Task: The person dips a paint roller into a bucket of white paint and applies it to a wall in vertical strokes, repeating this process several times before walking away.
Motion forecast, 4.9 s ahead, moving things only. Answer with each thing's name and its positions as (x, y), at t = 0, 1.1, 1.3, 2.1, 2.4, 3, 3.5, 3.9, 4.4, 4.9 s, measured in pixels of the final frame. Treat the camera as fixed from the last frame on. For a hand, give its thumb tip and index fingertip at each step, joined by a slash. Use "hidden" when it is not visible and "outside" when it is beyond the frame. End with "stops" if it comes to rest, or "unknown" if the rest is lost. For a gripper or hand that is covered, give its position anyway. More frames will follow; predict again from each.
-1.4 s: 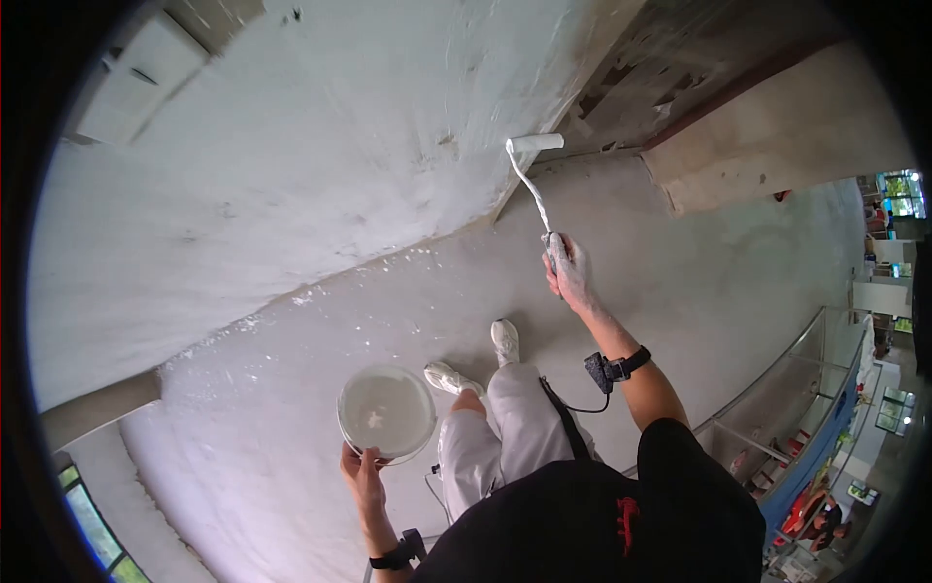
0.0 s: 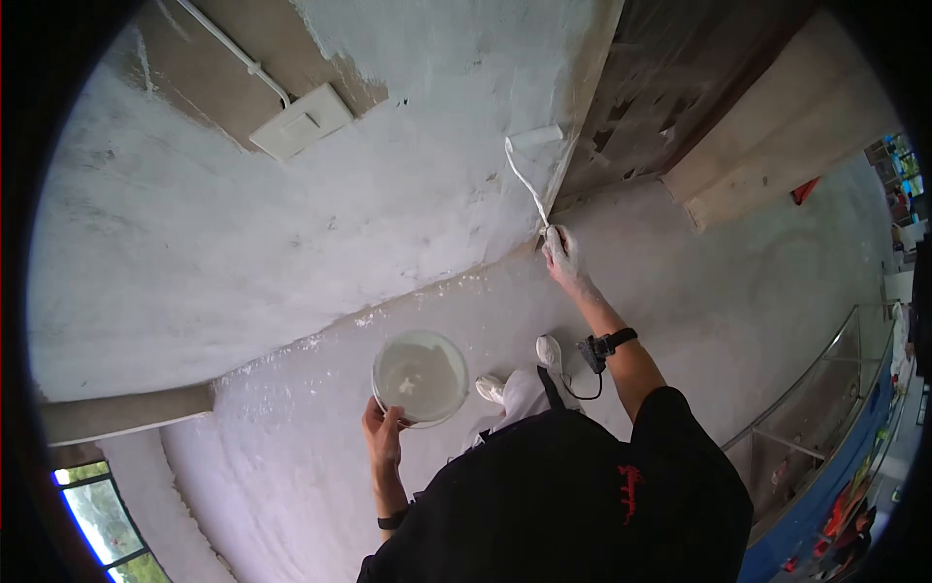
white paint bucket: (419, 377) (406, 388) (401, 391) (426, 369) (424, 368) (407, 387) (404, 388) (415, 373) stops
small paint roller with black handle: (530, 187) (481, 109) (492, 196) (458, 68) outside (461, 205) (482, 210) (481, 6) hidden (518, 142)
left hand: (398, 409)/(398, 398) (384, 418)/(385, 410) (381, 417)/(381, 410) (400, 398)/(401, 385) (403, 399)/(402, 389) (387, 412)/(387, 406) (384, 415)/(384, 409) (392, 402)/(391, 391) stops
right hand: (549, 230)/(543, 239) (508, 172)/(498, 202) (512, 235)/(507, 258) (502, 128)/(498, 164) (408, 28)/(405, 74) (481, 245)/(476, 265) (487, 259)/(490, 266) (513, 81)/(495, 121) unknown

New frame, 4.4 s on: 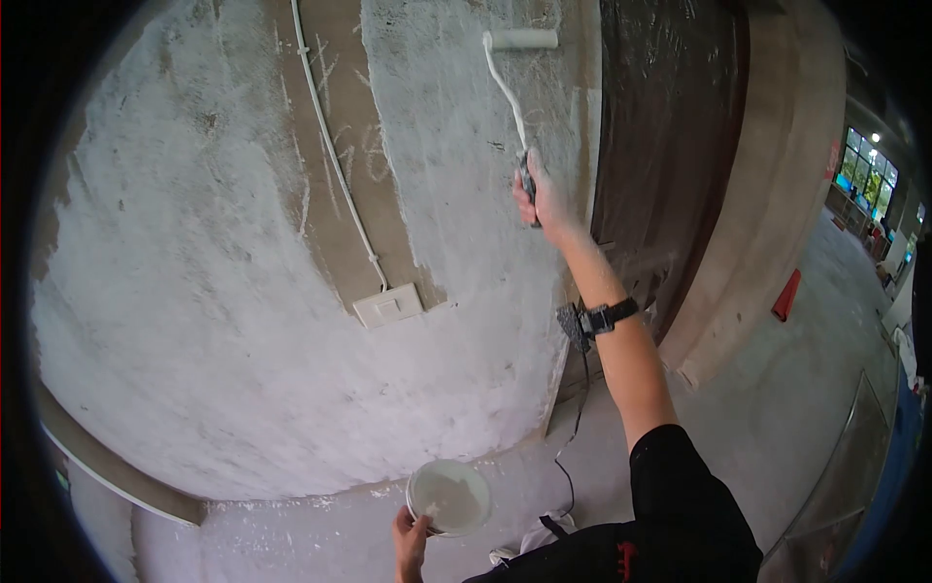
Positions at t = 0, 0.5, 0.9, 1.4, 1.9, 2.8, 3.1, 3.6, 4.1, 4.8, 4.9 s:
white paint bucket: (449, 497) (449, 502) (463, 492) (483, 468) (502, 462) (524, 452) (521, 446) (500, 437) (544, 434) (591, 458) (603, 455)
small paint roller with black handle: (514, 105) (528, 337) (535, 390) (554, 247) (560, 343) (550, 320) (540, 205) (542, 330) (588, 435) (630, 477) (640, 474)
left hand: (427, 518)/(426, 510) (427, 521)/(427, 516) (440, 509)/(440, 506) (461, 486)/(460, 483) (483, 481)/(482, 479) (507, 474)/(504, 471) (505, 470)/(501, 464) (486, 467)/(480, 457) (522, 462)/(520, 453) (570, 452)/(569, 451) (586, 445)/(585, 444)
right hand: (536, 150)/(519, 182) (544, 369)/(536, 389) (547, 415)/(546, 433) (568, 291)/(564, 310) (576, 372)/(569, 387) (570, 352)/(566, 370) (557, 255)/(549, 267) (584, 339)/(595, 359) (615, 419)/(619, 409) outside outside

